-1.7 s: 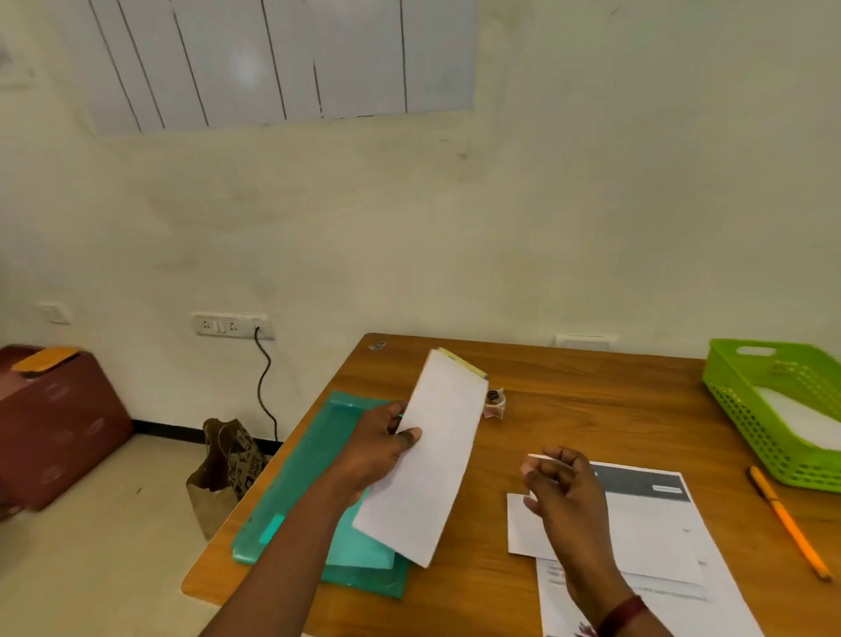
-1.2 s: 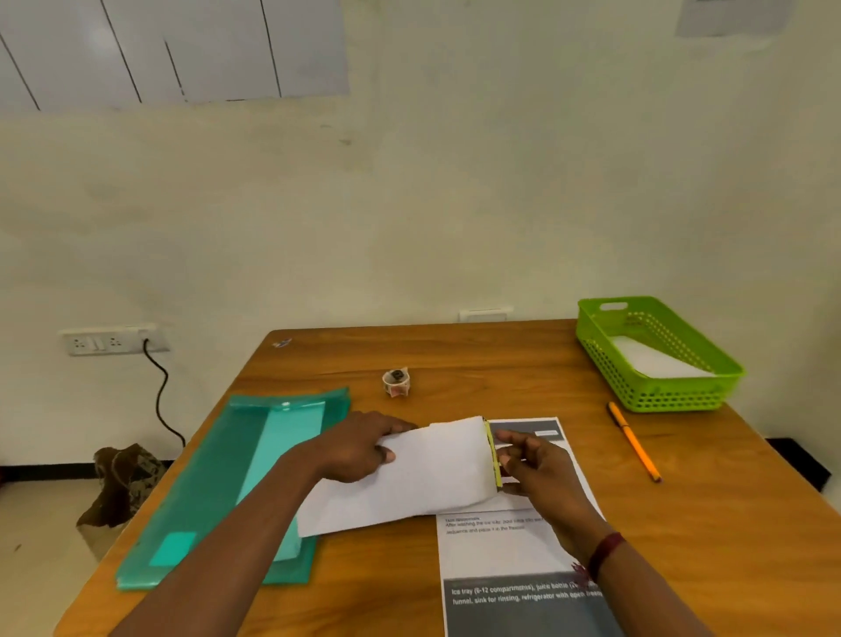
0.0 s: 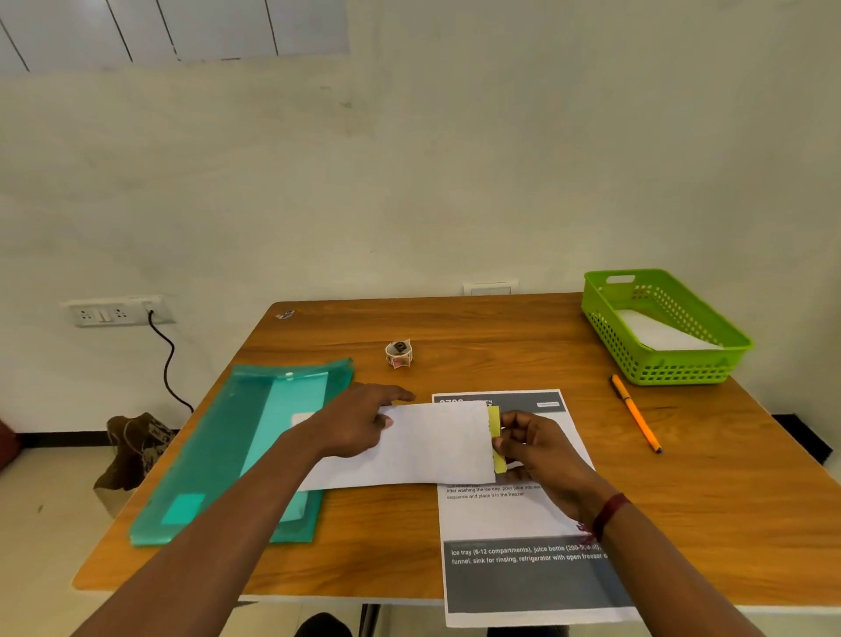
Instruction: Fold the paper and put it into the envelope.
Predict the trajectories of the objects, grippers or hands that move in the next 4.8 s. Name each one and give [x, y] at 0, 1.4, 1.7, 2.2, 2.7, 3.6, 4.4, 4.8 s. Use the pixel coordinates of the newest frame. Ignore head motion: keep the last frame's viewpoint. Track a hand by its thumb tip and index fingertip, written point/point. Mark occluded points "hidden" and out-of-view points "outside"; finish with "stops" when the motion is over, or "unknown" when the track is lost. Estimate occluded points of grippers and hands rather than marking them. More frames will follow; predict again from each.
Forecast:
white envelope: [397, 447] [408, 424] [386, 404] [354, 417] [361, 416] [384, 439] [393, 418] [411, 422]
folded white paper: [488, 458] [488, 458] [483, 452] [479, 444] [513, 406] [505, 444] [497, 403] [510, 408]
left hand: [397, 420]/[414, 389] [399, 464]/[398, 382] [380, 445]/[367, 369] [349, 464]/[340, 380] [356, 462]/[349, 378] [377, 479]/[386, 393] [409, 454]/[388, 378] [429, 458]/[408, 379]
right hand: [496, 441]/[485, 428] [498, 409]/[498, 406] [506, 417]/[508, 399] [500, 436]/[499, 410] [552, 394]/[549, 387] [497, 406]/[491, 408] [539, 410]/[550, 395] [526, 415]/[530, 404]

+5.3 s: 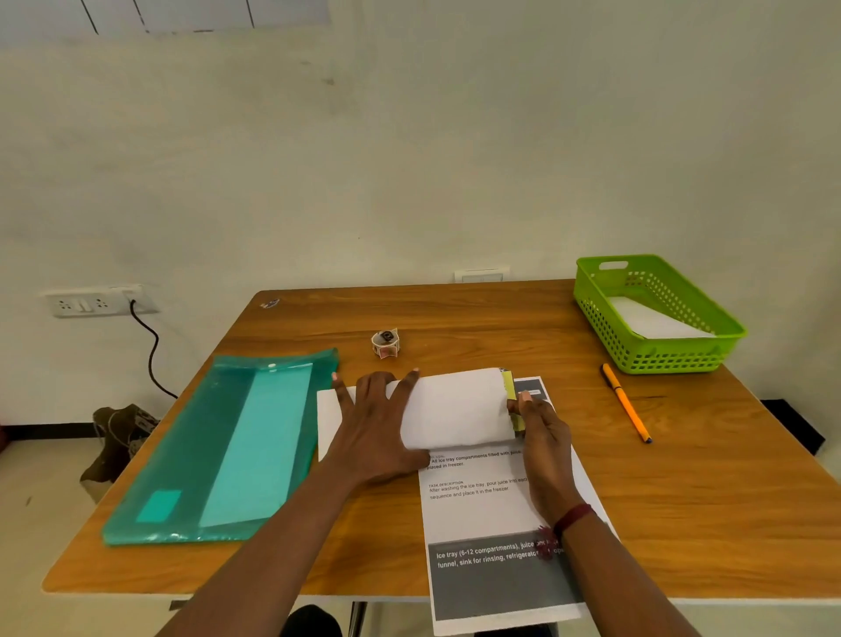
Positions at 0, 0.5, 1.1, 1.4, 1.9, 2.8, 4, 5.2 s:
white envelope: [418, 414] [422, 409] [439, 432] [443, 421] [425, 413] [446, 375] [448, 428] [438, 429]
left hand: [434, 452]/[412, 368] [448, 445]/[414, 364] [459, 367]/[450, 358] [465, 353]/[461, 346] [456, 296]/[455, 312] [394, 301]/[397, 298] [376, 417]/[356, 410] [417, 429]/[417, 393]
right hand: [526, 398]/[505, 405] [508, 398]/[529, 376] [508, 356]/[500, 342] [502, 336]/[501, 329] [481, 311]/[485, 294] [468, 384]/[463, 370] [455, 459]/[459, 404] [422, 432]/[428, 394]

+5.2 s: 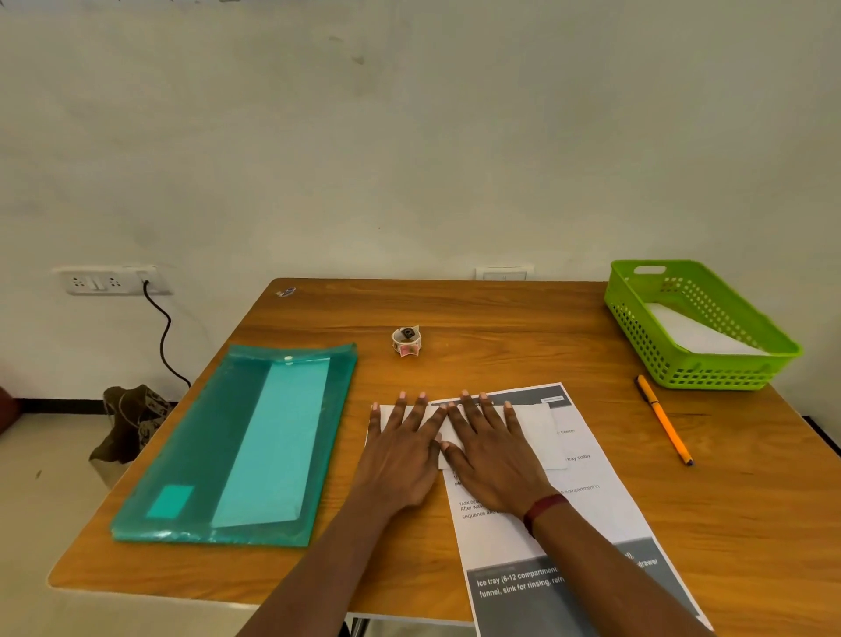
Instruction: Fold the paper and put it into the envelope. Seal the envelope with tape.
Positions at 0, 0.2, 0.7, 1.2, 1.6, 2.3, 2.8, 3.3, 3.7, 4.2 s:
small patterned tape roll: [406, 341] [406, 341] [406, 341] [406, 341] [406, 341] [409, 339] [455, 386] [459, 403] [469, 415] [466, 409]
left hand: [440, 435]/[440, 397] [440, 432]/[436, 394] [439, 431]/[432, 393] [448, 433]/[435, 393] [420, 371]/[413, 349] [411, 346]/[407, 330] [467, 396]/[461, 385] [468, 421]/[460, 405] [479, 432]/[470, 417] [472, 425]/[464, 409]
right hand: [447, 440]/[452, 398] [445, 439]/[451, 397] [455, 446]/[472, 393] [460, 448]/[476, 393] [471, 439]/[485, 414] [474, 436]/[487, 432] [488, 426]/[487, 419] [488, 428]/[485, 415] [490, 428]/[488, 424] [491, 428]/[494, 426]

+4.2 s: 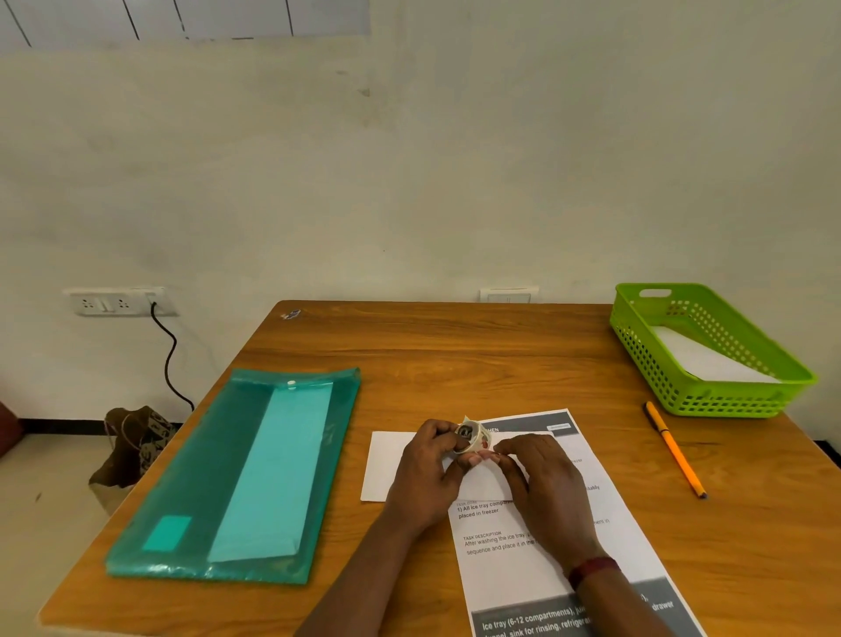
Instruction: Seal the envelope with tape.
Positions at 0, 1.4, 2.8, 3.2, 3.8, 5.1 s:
small patterned tape roll: [470, 437] [405, 370] stops
small pink piece of tape: hidden [514, 449] [551, 451] stops
left hand: [477, 454]/[469, 436] [403, 389]/[404, 362] [545, 473]/[537, 449] [546, 473]/[540, 444] [543, 472]/[537, 447] [543, 474]/[542, 460]
right hand: [496, 457]/[499, 455] [527, 443]/[517, 434] [553, 431]/[540, 426] [552, 432]/[538, 427] [549, 432]/[537, 427] [577, 449]/[552, 442]

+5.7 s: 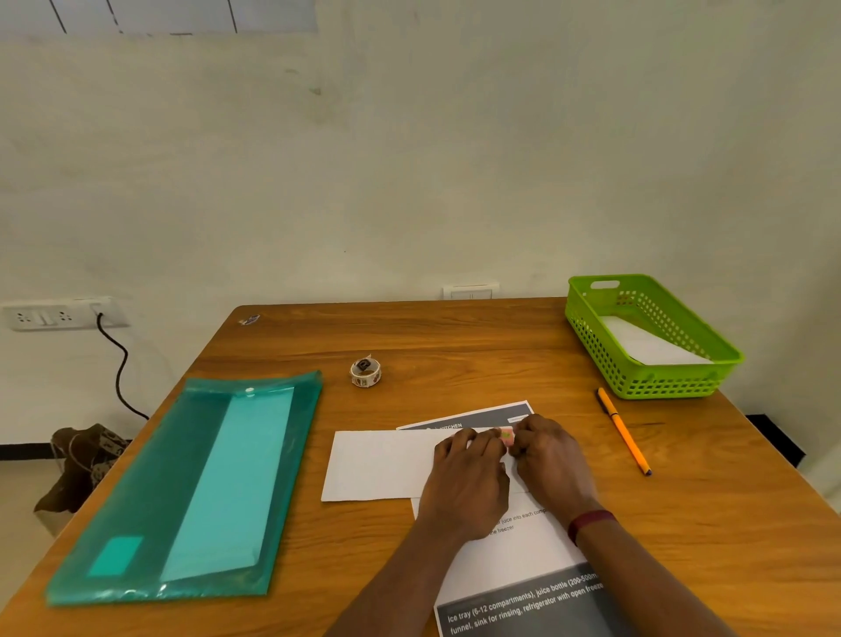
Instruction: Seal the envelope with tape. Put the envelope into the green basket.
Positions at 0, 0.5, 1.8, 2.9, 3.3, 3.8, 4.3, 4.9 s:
white envelope: [422, 464] [422, 464] [425, 461] [444, 427] [512, 356] [600, 354] [684, 343] [670, 336]
small pink piece of tape: [507, 436] [505, 437] [505, 439] [507, 389] [546, 277] [579, 290] [637, 298] hidden
left hand: [500, 462]/[502, 449] [501, 462]/[503, 446] [379, 445]/[362, 424] [422, 384]/[400, 406] [471, 330]/[466, 359] [584, 388]/[575, 368] [682, 372]/[645, 351] [673, 350]/[627, 335]
right hand: [527, 458]/[513, 456] [516, 458]/[505, 455] [391, 510]/[403, 467] [449, 466]/[445, 468] [519, 405]/[512, 406] [661, 371]/[647, 367] [758, 338]/[745, 343] [730, 318]/[724, 331]

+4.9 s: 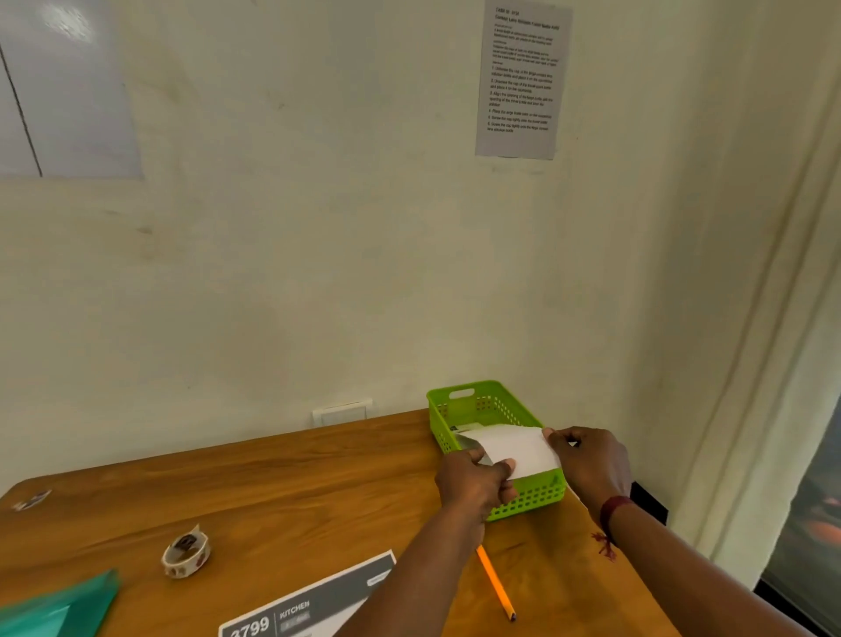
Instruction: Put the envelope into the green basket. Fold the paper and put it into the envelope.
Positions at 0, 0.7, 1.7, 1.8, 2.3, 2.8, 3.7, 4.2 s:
white envelope: [511, 448] [492, 447] [498, 455] stops
printed sheet with gray bands: [328, 617] [328, 617] [328, 617] outside outside outside outside outside
left hand: [511, 467]/[475, 452] [488, 444]/[468, 442] [279, 630]/[275, 571] outside/[245, 614] outside/[243, 626] outside/[235, 594] [250, 628]/[229, 577] [255, 628]/[228, 565]
right hand: [551, 426]/[551, 437] [525, 433]/[535, 456] [365, 615]/[376, 542] outside/[363, 579] outside/[328, 622] outside/[306, 607] outside/[311, 587] [315, 630]/[333, 523]

